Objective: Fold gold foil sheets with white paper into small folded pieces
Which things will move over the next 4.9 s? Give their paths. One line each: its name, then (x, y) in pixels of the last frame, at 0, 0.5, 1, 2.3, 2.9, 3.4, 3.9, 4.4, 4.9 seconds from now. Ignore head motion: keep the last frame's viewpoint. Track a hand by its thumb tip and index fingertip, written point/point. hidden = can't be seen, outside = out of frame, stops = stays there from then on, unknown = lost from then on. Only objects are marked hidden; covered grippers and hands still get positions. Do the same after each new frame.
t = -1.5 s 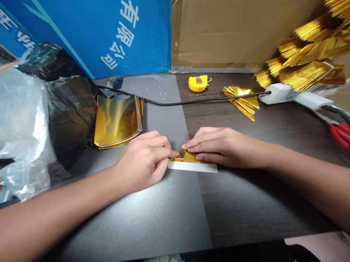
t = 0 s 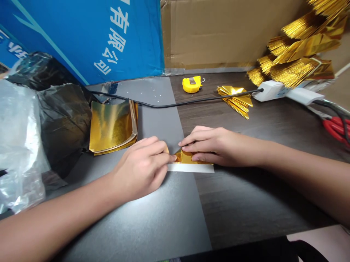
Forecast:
gold foil sheet with white paper edge: (188, 161) (189, 161) (189, 161) (189, 161) (188, 162) (187, 162) (188, 161) (193, 176) (193, 178)
left hand: (168, 158)/(174, 160) (170, 159)/(173, 163) (170, 158)/(173, 162) (171, 159)/(172, 163) (166, 157)/(169, 167) (165, 158)/(173, 168) (160, 163)/(161, 173) (168, 158)/(174, 158) (196, 245)/(189, 206)
right hand: (192, 158)/(180, 155) (192, 158)/(179, 152) (193, 157)/(178, 153) (192, 157)/(176, 156) (193, 158)/(174, 164) (193, 162)/(173, 168) (195, 158)/(174, 166) (196, 172)/(186, 168) (200, 185)/(192, 175)

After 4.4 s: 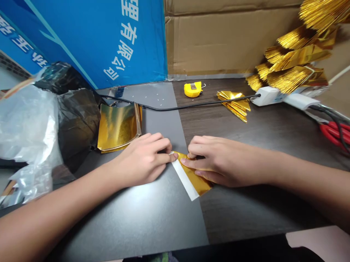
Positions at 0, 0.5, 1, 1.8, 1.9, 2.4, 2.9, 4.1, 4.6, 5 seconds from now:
gold foil sheet with white paper edge: (192, 175) (192, 177) (196, 211) (194, 206) stops
left hand: (170, 157)/(175, 158) (193, 238)/(188, 203) (198, 252)/(200, 247) (184, 220)/(177, 228) (184, 219)/(176, 229) (181, 222)/(173, 230) (178, 221)/(172, 228) (177, 217)/(165, 213) (183, 246)/(188, 224) (196, 245)/(190, 221)
right hand: (196, 171)/(186, 167) (199, 183)/(191, 174) (215, 228)/(196, 204) (205, 233)/(199, 229) (202, 230)/(200, 230) (201, 225)/(199, 226) (199, 221)/(198, 222) (198, 221)/(187, 214) (199, 224)/(187, 214) (211, 246)/(190, 226)

